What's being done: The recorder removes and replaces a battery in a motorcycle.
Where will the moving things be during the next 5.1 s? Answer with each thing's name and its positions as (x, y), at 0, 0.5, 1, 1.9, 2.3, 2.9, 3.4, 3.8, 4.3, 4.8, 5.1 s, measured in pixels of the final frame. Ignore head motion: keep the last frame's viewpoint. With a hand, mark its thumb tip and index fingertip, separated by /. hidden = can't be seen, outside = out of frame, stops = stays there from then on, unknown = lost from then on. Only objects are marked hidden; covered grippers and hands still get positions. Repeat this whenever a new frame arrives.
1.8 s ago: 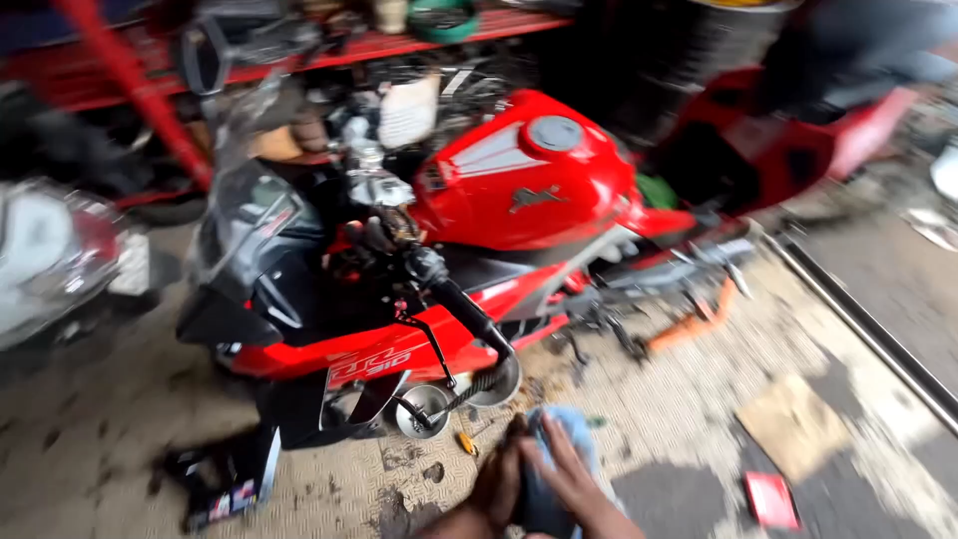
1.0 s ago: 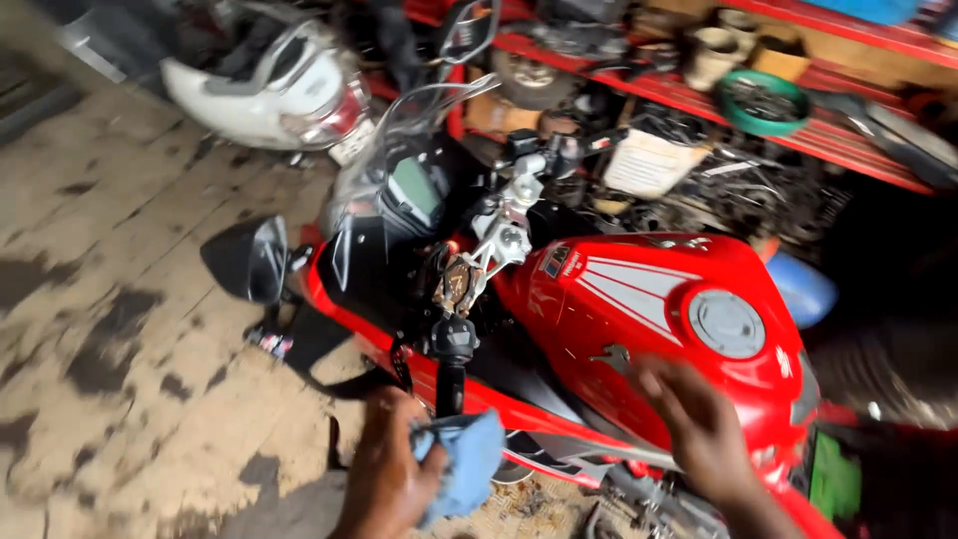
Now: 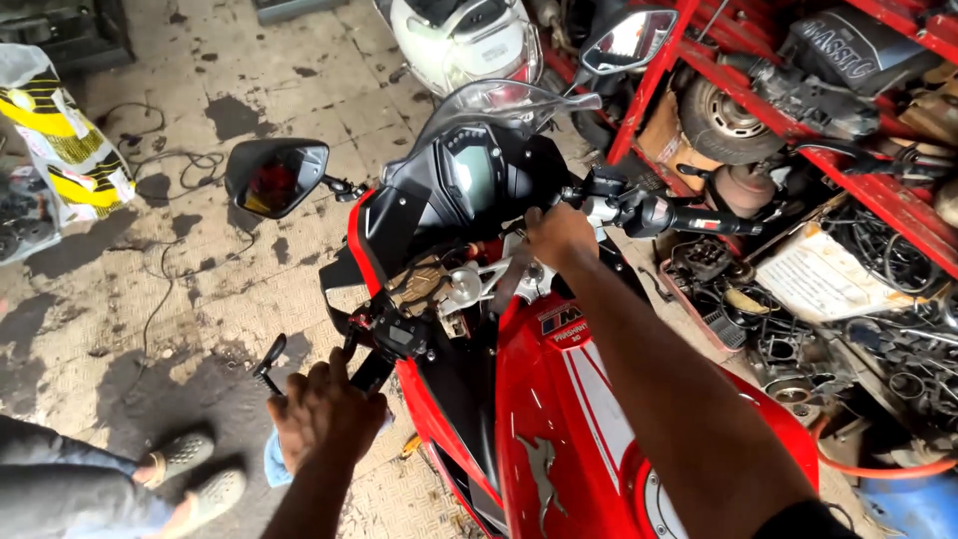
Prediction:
blue cloth rag: (277, 461) (282, 456) (276, 451) (278, 454) (276, 457) (333, 492) (355, 479) (363, 472) stops
left hand: (379, 409)/(337, 359) (385, 402)/(346, 389) (382, 397)/(344, 384) (385, 398)/(343, 385) (381, 397)/(343, 389) (321, 426)/(312, 400) (352, 420)/(325, 394) (355, 412)/(331, 408) stops
right hand: (530, 211)/(555, 227) (673, 185)/(676, 177) (650, 237)/(670, 207) (651, 247)/(678, 203) (659, 246)/(678, 201) (646, 247)/(673, 208) (654, 244)/(678, 205) (641, 247)/(677, 197) (644, 244)/(674, 199) (649, 244)/(679, 192) (650, 238)/(682, 188)

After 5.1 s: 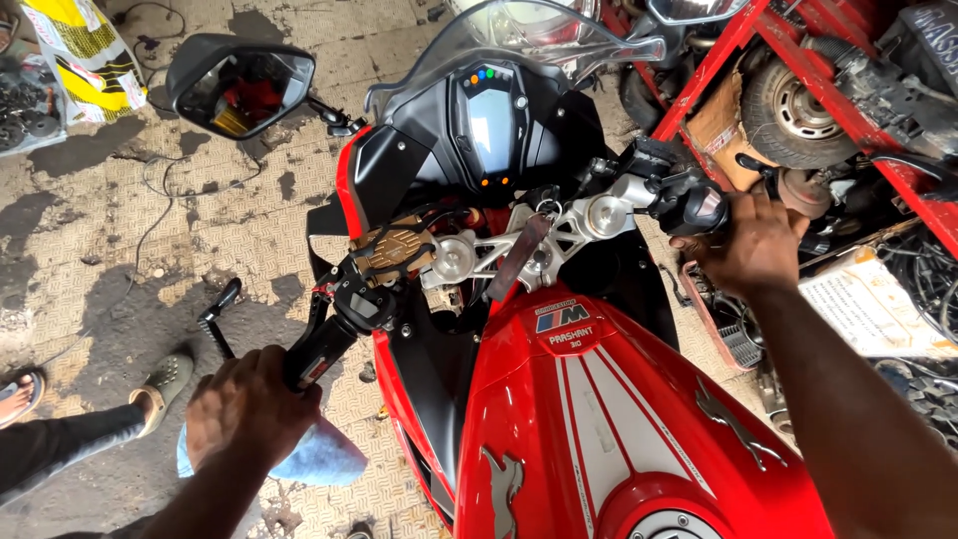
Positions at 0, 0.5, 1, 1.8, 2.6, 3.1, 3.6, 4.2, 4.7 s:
blue cloth rag: (314, 454) (314, 451) (316, 450) (318, 450) (307, 455) (295, 451) (309, 446) (311, 461) (311, 462)
key with brown strap: (525, 246) (525, 246) (525, 246) (525, 246) (525, 246) (534, 236) (570, 160) outside outside
right hand: (686, 242)/(738, 189) (685, 250)/(738, 192) (687, 249)/(738, 197) (689, 246)/(739, 192) (672, 197)/(735, 156) (536, 187)/(565, 184) (571, 153)/(589, 159) outside outside

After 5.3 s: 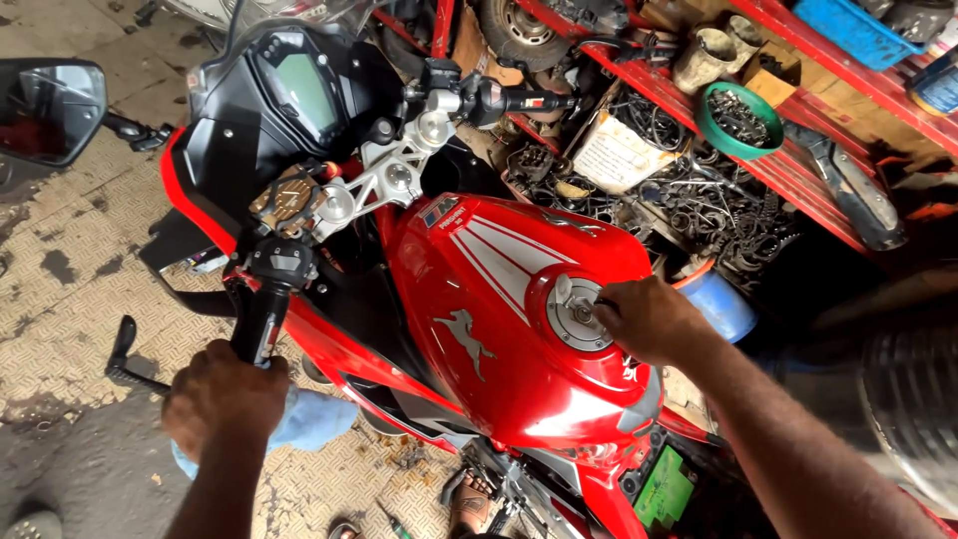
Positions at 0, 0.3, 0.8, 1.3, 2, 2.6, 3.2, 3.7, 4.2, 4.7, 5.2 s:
blue cloth rag: (304, 419) (304, 421) (306, 427) (308, 419) (304, 424) (304, 419) (298, 404) (302, 408) (298, 353) (458, 307) (455, 311)
key with brown strap: (593, 308) (585, 310) (589, 310) (601, 327) (640, 356) (630, 410) (608, 370) (592, 341) (581, 316) (570, 318) (566, 299)
round silver fuel cap: (579, 311) (579, 311) (584, 311) (580, 304) (631, 313) (624, 353) (602, 348) (584, 344) (573, 315) stops
left hand: (282, 362)/(224, 364) (286, 363)/(228, 368) (285, 362)/(227, 364) (286, 356)/(225, 357) (288, 362)/(222, 361) (276, 365)/(215, 366) (261, 375)/(233, 371) (267, 379)/(245, 379) (405, 325)/(382, 305) (557, 279)/(549, 284) (559, 281)/(548, 272)
right hand: (591, 307)/(599, 314) (575, 309)/(605, 325) (572, 310)/(606, 318) (573, 288)/(589, 328) (651, 332)/(631, 346) (641, 359)/(634, 360) unknown

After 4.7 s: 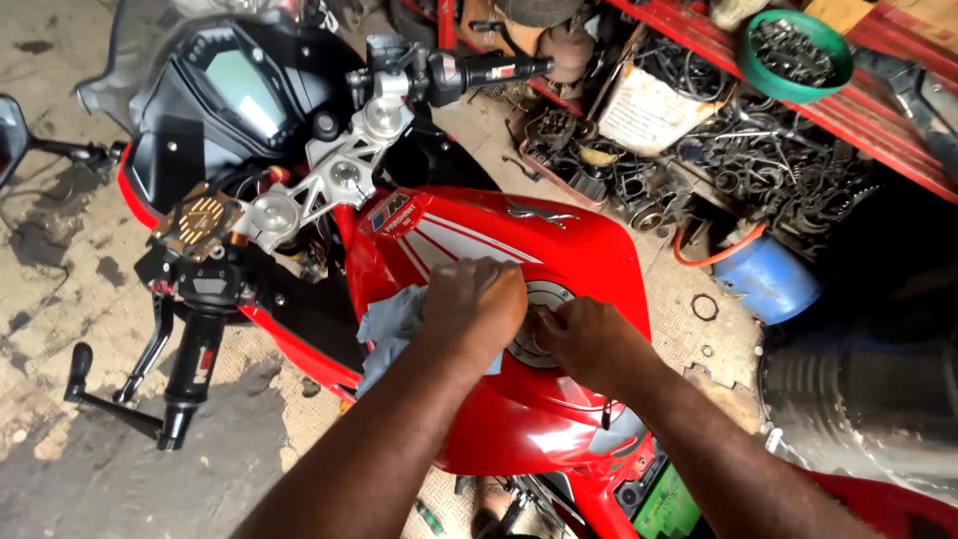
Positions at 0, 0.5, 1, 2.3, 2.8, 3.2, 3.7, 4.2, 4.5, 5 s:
blue cloth rag: (392, 329) (391, 334) (426, 365) (146, 470) (143, 471) (150, 464) (138, 450) (235, 437) (239, 439) (230, 434)
key with brown strap: (546, 325) (537, 307) (560, 187) (339, 134) (344, 124) (364, 139) (360, 151) stops
round silver fuel cap: (539, 322) (537, 326) (561, 313) stops
left hand: (508, 291)/(502, 296) (510, 294)/(502, 282) (579, 406)/(562, 383) (224, 345)/(140, 321) (221, 348)/(135, 320) (236, 345)/(148, 328) (227, 349)/(192, 361) (232, 351)/(186, 363) (239, 353)/(192, 366) (222, 354)/(193, 367)
right hand: (536, 329)/(556, 341) (550, 338)/(568, 320) (588, 218)/(577, 217) (308, 129)/(335, 127) (312, 111)/(353, 129) (321, 112)/(345, 114) (462, 131)/(478, 44) (456, 124)/(477, 45) (459, 119)/(481, 52) (451, 117)/(472, 28)

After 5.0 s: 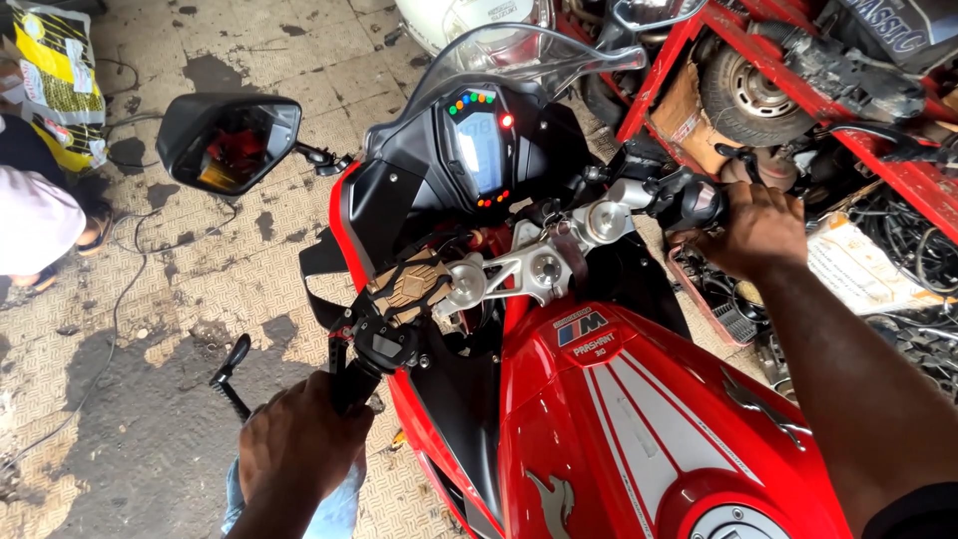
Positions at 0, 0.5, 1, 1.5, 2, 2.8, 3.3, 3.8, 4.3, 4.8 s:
left hand: (362, 408)/(330, 406) (371, 406)/(323, 396) (372, 406)/(309, 390) (364, 408)/(323, 409) (366, 402)/(321, 397) (368, 402)/(329, 403) (371, 402)/(330, 400) (371, 401)/(329, 402) (368, 400)/(328, 402) (371, 400)/(320, 393)
right hand: (674, 241)/(738, 161) (675, 237)/(739, 160) (666, 248)/(712, 179) (675, 246)/(731, 160) (672, 242)/(734, 156) (680, 239)/(734, 166) (690, 241)/(732, 183) (684, 240)/(734, 184) (676, 245)/(723, 176) (673, 248)/(717, 179)

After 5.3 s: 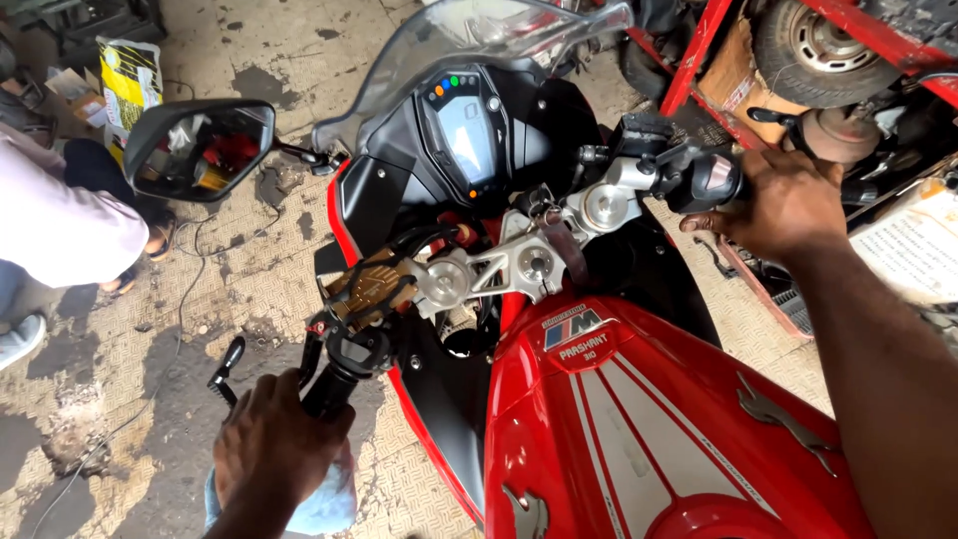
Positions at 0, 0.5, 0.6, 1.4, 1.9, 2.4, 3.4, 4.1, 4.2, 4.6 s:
blue cloth rag: (323, 497) (330, 494) (328, 494) (325, 499) (325, 503) (316, 514) (322, 510) outside outside (314, 501)
left hand: (343, 408)/(300, 398) (345, 403)/(305, 407) (344, 403)/(304, 407) (344, 405)/(302, 410) (347, 412)/(305, 409) (351, 417)/(307, 410) (350, 412)/(302, 400) (311, 483)/(247, 388) (295, 466)/(246, 386) (283, 454)/(266, 424)
right hand: (691, 229)/(740, 167) (681, 232)/(740, 162) (683, 232)/(738, 167) (685, 230)/(741, 159) (693, 232)/(742, 162) (686, 227)/(742, 190) (686, 243)/(735, 153) (681, 232)/(732, 163) (679, 230)/(728, 170) (675, 223)/(722, 163)

